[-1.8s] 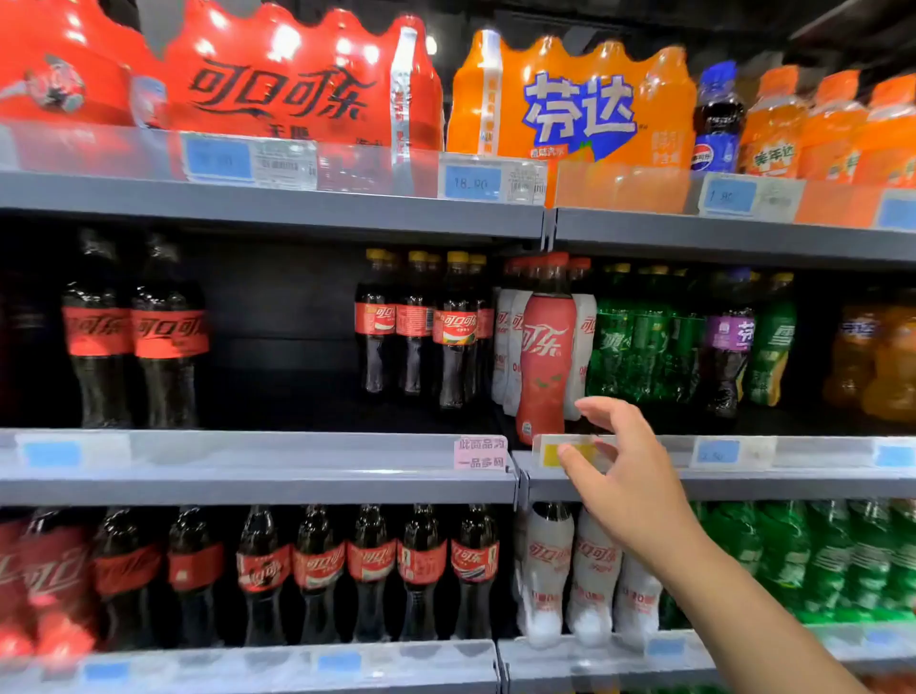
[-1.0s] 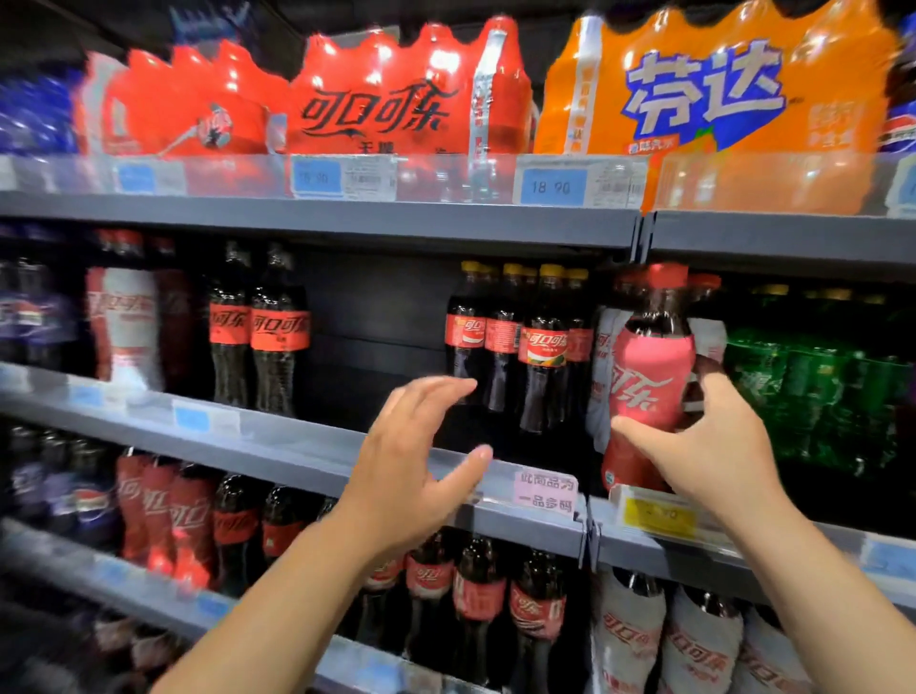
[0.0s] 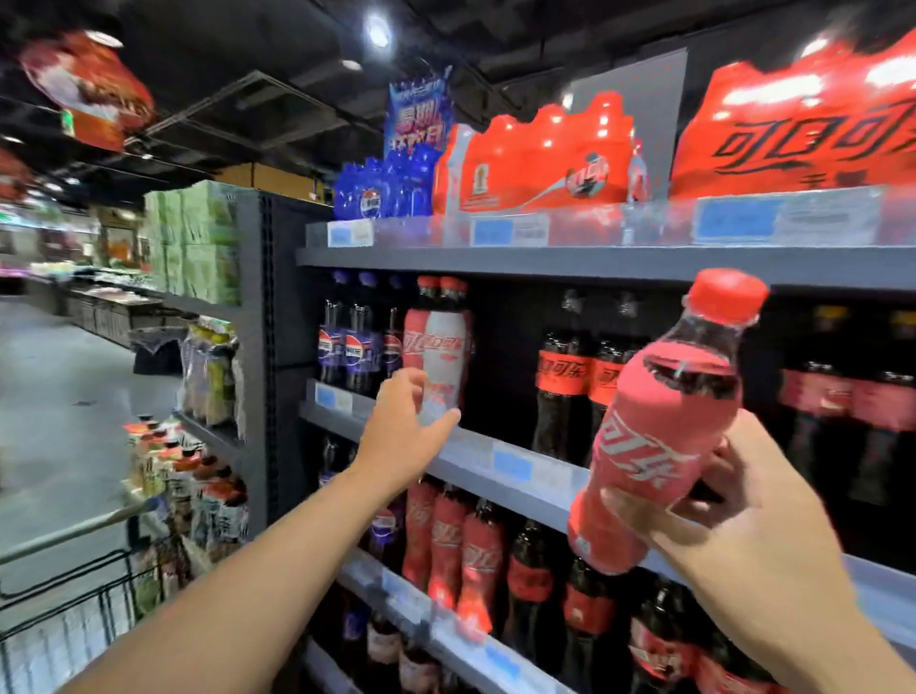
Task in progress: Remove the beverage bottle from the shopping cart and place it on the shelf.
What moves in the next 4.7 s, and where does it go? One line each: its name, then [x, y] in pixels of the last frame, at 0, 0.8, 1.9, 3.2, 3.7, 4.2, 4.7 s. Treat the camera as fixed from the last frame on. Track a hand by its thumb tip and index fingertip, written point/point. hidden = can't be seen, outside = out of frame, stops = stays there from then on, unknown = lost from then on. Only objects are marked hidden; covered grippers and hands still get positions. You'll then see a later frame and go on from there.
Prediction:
pink-red label Coca-Cola bottle: [658, 429] [515, 430] [465, 350] [487, 359] [479, 354] [479, 354] hidden
white label Coca-Cola bottle: [445, 351] [448, 355] [341, 349] [352, 390] [387, 400] [653, 534] hidden
left hand: [454, 410]/[426, 378] [457, 382]/[431, 363] [363, 383]/[332, 338] [366, 439]/[351, 386] [398, 452]/[394, 391] [654, 626]/[667, 493] outside
right hand: [602, 506]/[653, 394] [481, 482]/[510, 414] [444, 387]/[466, 336] [474, 391]/[504, 359] [400, 419]/[423, 371] [621, 579]/[675, 478] unknown

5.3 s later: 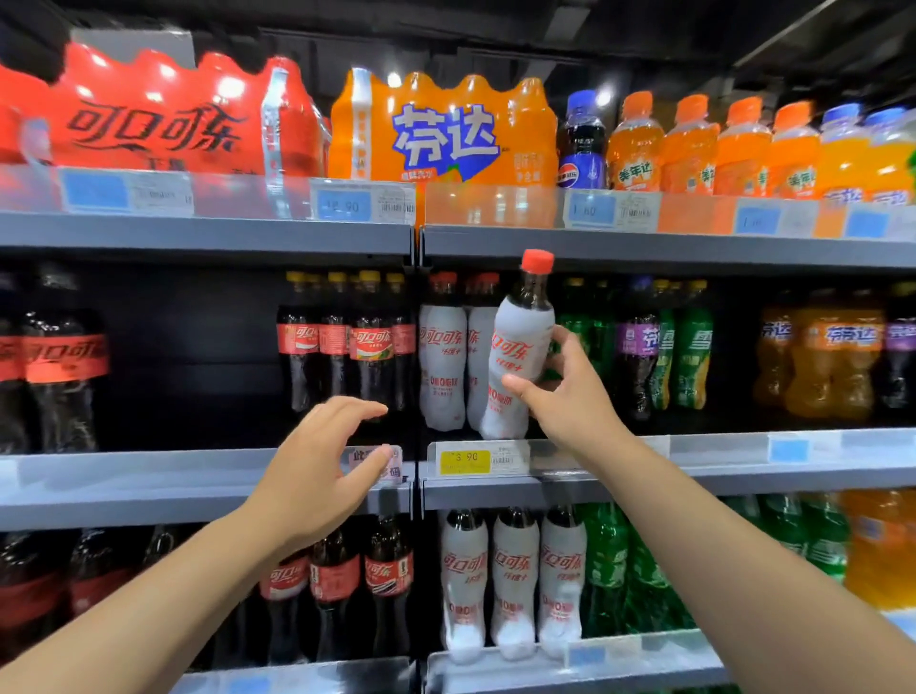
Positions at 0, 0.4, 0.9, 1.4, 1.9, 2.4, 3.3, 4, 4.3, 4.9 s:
white label Coca-Cola bottle: [517, 351] [508, 360] [458, 360] [447, 359] stops
grape Fanta bottle with blue cap: [638, 348] [638, 348] [638, 348] [638, 348] [638, 348] [638, 348] [685, 349] [900, 356] outside outside
left hand: [384, 446]/[386, 409] [374, 450]/[382, 413] [379, 456]/[386, 418] [380, 453]/[388, 414] [462, 465]/[472, 445] [623, 420]/[604, 374] [687, 391]/[662, 319] [785, 404]/[751, 365] [836, 399]/[826, 359] [899, 406]/[889, 370]
right hand: [504, 379]/[531, 331] [501, 380]/[524, 338] [454, 394]/[471, 369] [464, 388]/[483, 389] [630, 455]/[635, 436] [683, 417]/[696, 374] [669, 373]/[682, 334] [878, 388]/[901, 350] outside outside

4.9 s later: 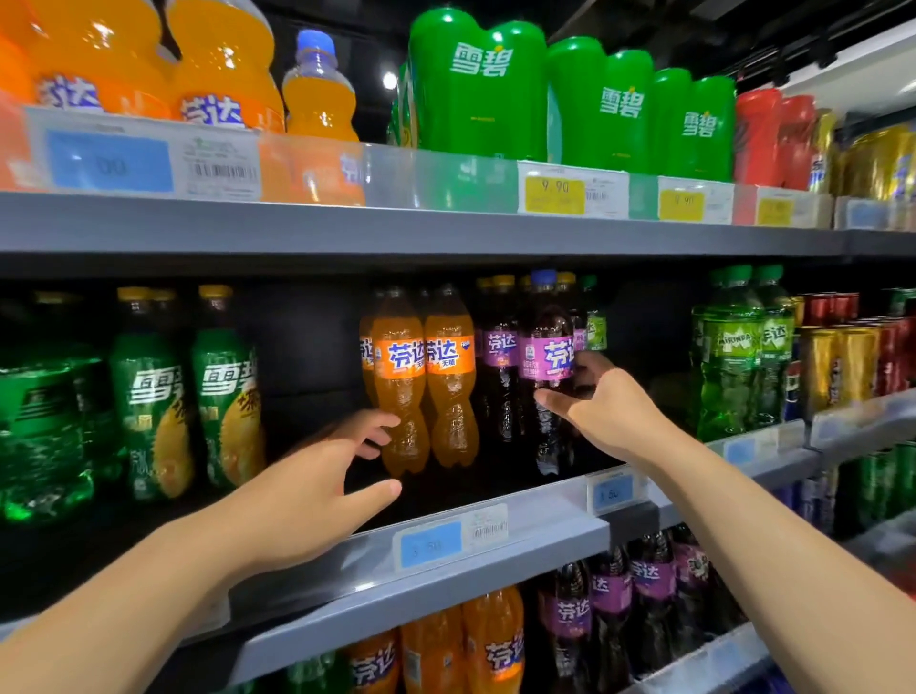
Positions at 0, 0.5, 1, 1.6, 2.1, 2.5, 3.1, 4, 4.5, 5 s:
grape Fanta bottle with blue cap: [547, 366] [535, 367] [530, 369] [531, 387] hidden hidden hidden hidden hidden hidden
left hand: [402, 479]/[405, 417] [388, 474]/[391, 415] [371, 481]/[371, 418] [248, 540]/[248, 470] outside unknown
right hand: [533, 393]/[559, 358] [528, 427]/[556, 413] [525, 425]/[551, 399] [390, 512]/[382, 442] outside unknown

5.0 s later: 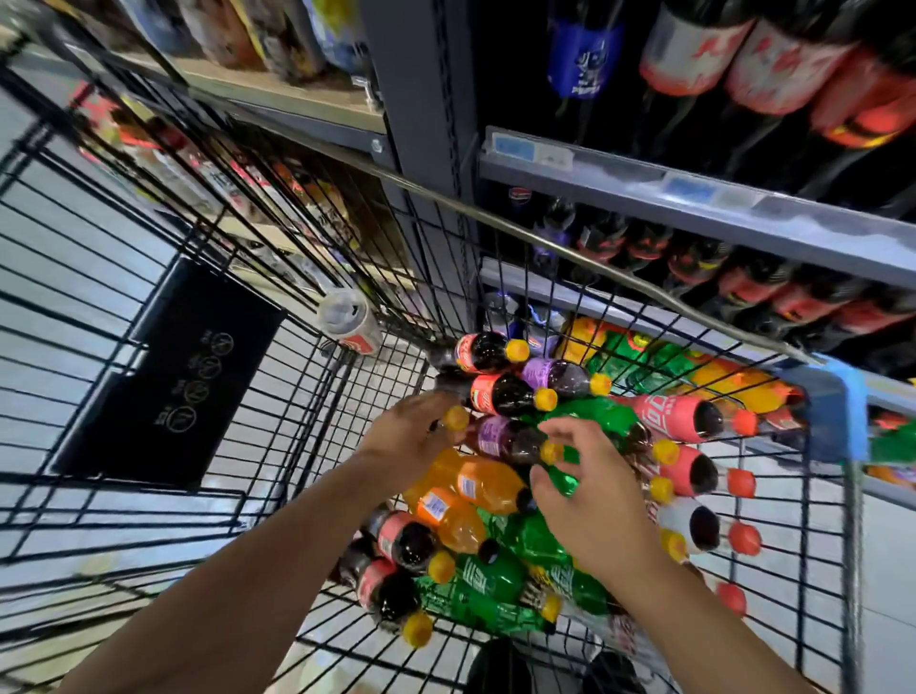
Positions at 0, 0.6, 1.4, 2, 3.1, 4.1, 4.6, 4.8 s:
yellow-capped Coca-Cola bottle: [432, 425] [577, 462] [673, 535] outside hidden hidden hidden hidden
yellow-capped Coca-Cola bottle: [474, 352] [482, 351] [453, 367] [600, 414] hidden hidden hidden hidden
left hand: [457, 427]/[460, 400] [510, 397]/[523, 356] [484, 356]/[481, 334] [662, 206]/[672, 247] unknown
right hand: [525, 466]/[535, 425] [530, 492]/[546, 458] [599, 557]/[625, 521] outside/[803, 559] unknown

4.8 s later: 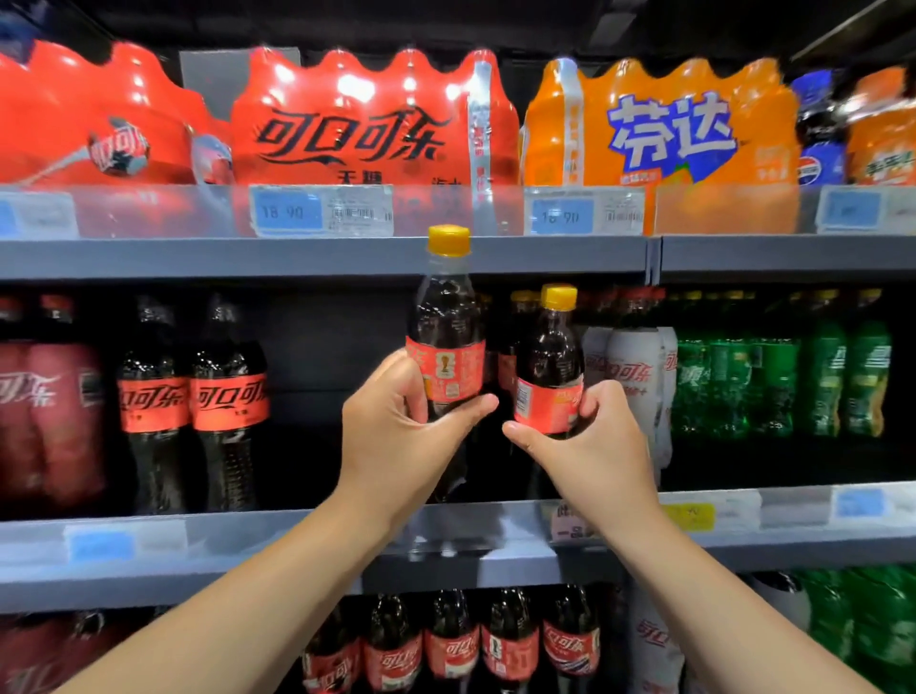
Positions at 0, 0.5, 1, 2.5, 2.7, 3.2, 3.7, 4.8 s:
yellow-capped Coca-Cola bottle: [545, 403] [533, 391] [528, 388] [480, 381] [478, 379] stops
yellow-capped Coca-Cola bottle: [445, 368] [457, 396] [424, 390] [428, 381] stops
left hand: [486, 402]/[407, 421] [472, 429]/[424, 431] [439, 412]/[408, 418] [437, 402]/[404, 383] [433, 403]/[405, 383] [423, 408]/[426, 401] [417, 414]/[423, 399] outside
right hand: [507, 425]/[581, 418] [505, 417]/[558, 397] [503, 415]/[550, 395] [475, 400]/[502, 383] [477, 400]/[490, 387] [465, 414]/[462, 392] [473, 426]/[467, 395] outside

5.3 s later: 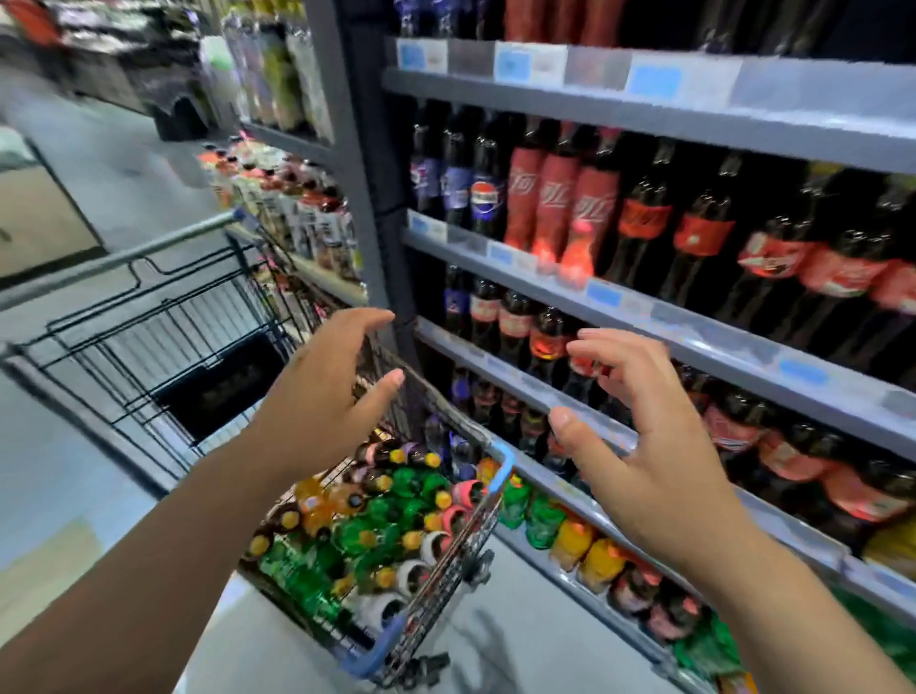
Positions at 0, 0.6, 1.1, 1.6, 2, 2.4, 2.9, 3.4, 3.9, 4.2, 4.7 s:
yellow-capped Coca-Cola bottle: [374, 454] [374, 454] [374, 454] [379, 449] [360, 416] [355, 429] [358, 471] [374, 484] [378, 491] [366, 487] [389, 427]
yellow-capped Coca-Cola bottle: [282, 517] [282, 517] [282, 517] [282, 517] [282, 517] [282, 517] [282, 517] [279, 520] [287, 501] [300, 470] [351, 393]
left hand: [392, 369]/[383, 313] [280, 390]/[281, 359] [361, 446]/[372, 426] [394, 459]/[402, 452] [361, 397]/[364, 393] [354, 398]/[364, 386] [284, 498]/[308, 485] [278, 528]/[303, 520] [299, 490]/[305, 488] [313, 432]/[321, 432] [353, 341]/[375, 342]
right hand: [548, 410]/[552, 355] [335, 424]/[355, 403] [379, 450]/[396, 433] [396, 466]/[403, 447] [388, 469]/[398, 452] [336, 439]/[370, 416] [332, 472]/[362, 445] [345, 481]/[380, 461] [349, 489]/[383, 468] [337, 483]/[371, 460] [357, 420]/[392, 391]

